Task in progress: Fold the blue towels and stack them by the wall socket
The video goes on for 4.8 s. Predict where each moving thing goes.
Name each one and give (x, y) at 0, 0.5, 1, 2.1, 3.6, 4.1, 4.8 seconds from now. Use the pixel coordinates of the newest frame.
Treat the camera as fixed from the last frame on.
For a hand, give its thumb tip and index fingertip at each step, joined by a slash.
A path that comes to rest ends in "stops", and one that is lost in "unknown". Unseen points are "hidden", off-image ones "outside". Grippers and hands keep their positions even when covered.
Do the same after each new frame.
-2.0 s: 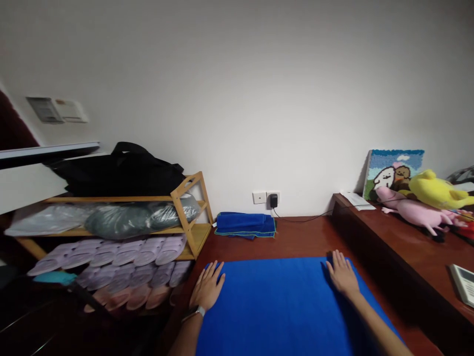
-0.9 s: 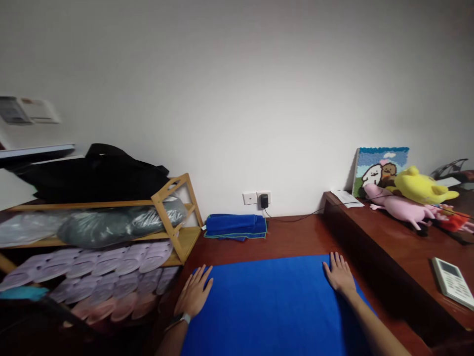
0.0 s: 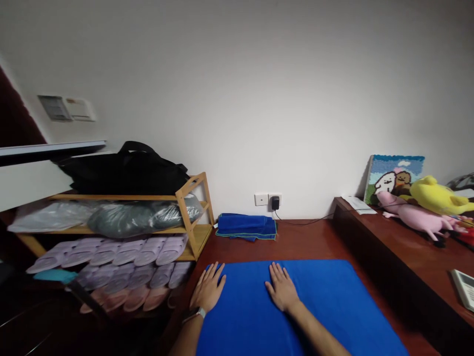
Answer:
left hand: (224, 276)/(224, 264) (223, 275)/(223, 263) (223, 276)/(224, 263) (223, 275)/(223, 263) (224, 276)/(223, 262) (224, 275)/(222, 262) (209, 306)/(210, 290)
right hand: (267, 282)/(270, 266) (337, 270)/(343, 260) (324, 267)/(328, 257) (337, 269)/(342, 259) (323, 271)/(329, 259) (277, 301)/(282, 280) (358, 296)/(362, 283)

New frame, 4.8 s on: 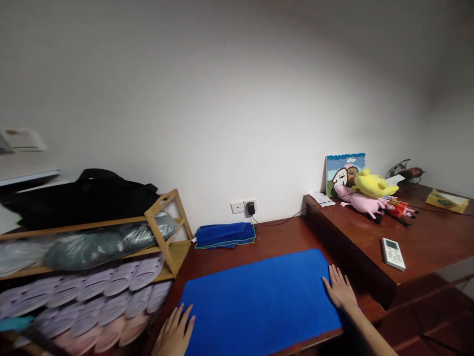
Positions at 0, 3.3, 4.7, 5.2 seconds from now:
blue towel: (261, 304) (251, 314) (210, 336) (209, 347)
left hand: (190, 321)/(191, 306) (294, 333)/(289, 337) outside outside
right hand: (325, 278)/(329, 267) (291, 242)/(289, 244) (194, 284)/(186, 286) (243, 257)/(240, 252)

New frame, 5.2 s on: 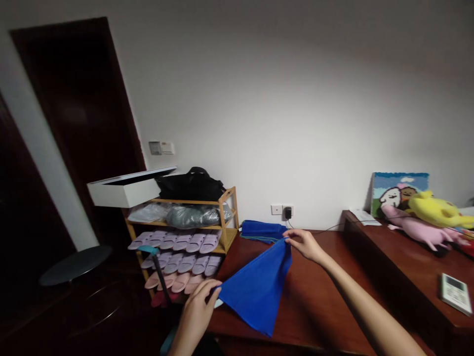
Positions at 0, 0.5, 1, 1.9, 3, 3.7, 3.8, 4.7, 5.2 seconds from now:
blue towel: (261, 287) (302, 305) (314, 295) (302, 294) (292, 285) stops
left hand: (219, 286)/(221, 284) (251, 247)/(251, 241) (261, 237)/(261, 234) (273, 253)/(274, 256) (259, 304)/(263, 307) (271, 301)/(275, 287) (270, 297)/(274, 284) (267, 266)/(262, 257) (304, 269)/(303, 262)
right hand: (286, 239)/(283, 237) (334, 242)/(330, 238) (354, 251)/(348, 246) (321, 257)/(314, 256) (312, 290)/(313, 279) (313, 273)/(315, 264) (312, 273)/(316, 264) (312, 271)/(313, 262) (311, 273)/(311, 263)

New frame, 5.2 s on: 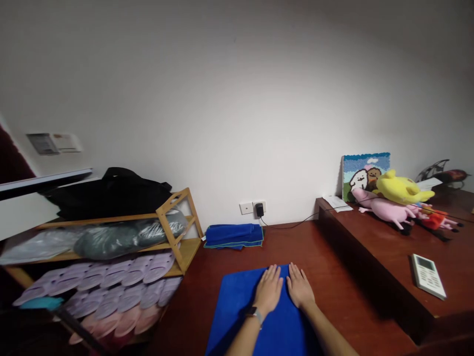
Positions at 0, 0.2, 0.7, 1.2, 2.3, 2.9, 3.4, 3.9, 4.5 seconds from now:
left hand: (280, 279)/(279, 268) (295, 279)/(292, 267) (238, 281)/(232, 271) (262, 280)/(259, 267) (261, 280)/(257, 266) (243, 283)/(236, 272) (238, 282)/(231, 271) (281, 280)/(275, 267) (238, 283)/(231, 272)

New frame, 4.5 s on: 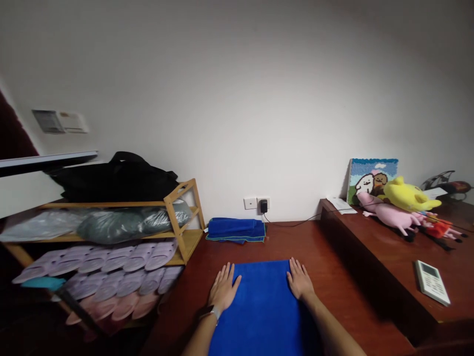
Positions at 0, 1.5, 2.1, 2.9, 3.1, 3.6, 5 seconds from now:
left hand: (240, 277)/(233, 265) (244, 292)/(236, 277) (269, 292)/(264, 274) (240, 310)/(229, 291) (239, 309)/(228, 289) (258, 307)/(250, 285) (242, 314)/(238, 293)
right hand: (288, 273)/(291, 261) (291, 287)/(293, 272) (291, 295)/(293, 278) (293, 296)/(296, 280) (293, 304)/(297, 287) (291, 305)/(296, 287) (295, 324)/(298, 301)

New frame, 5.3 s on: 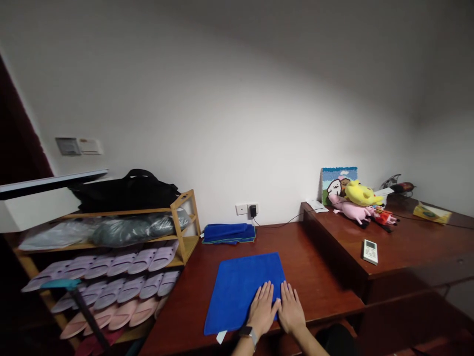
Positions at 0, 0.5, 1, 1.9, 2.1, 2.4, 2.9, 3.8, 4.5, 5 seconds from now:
left hand: (277, 301)/(274, 283) (227, 310)/(221, 294) (226, 312)/(220, 295) (222, 320)/(220, 299) (225, 305)/(221, 286) (269, 269)/(267, 260) (237, 267)/(231, 260) (234, 267)/(228, 258) (242, 268)/(237, 259) (235, 267)/(229, 260)
right hand: (278, 300)/(281, 285) (278, 299)/(283, 285) (278, 301)/(282, 286) (273, 262)/(276, 253) stops

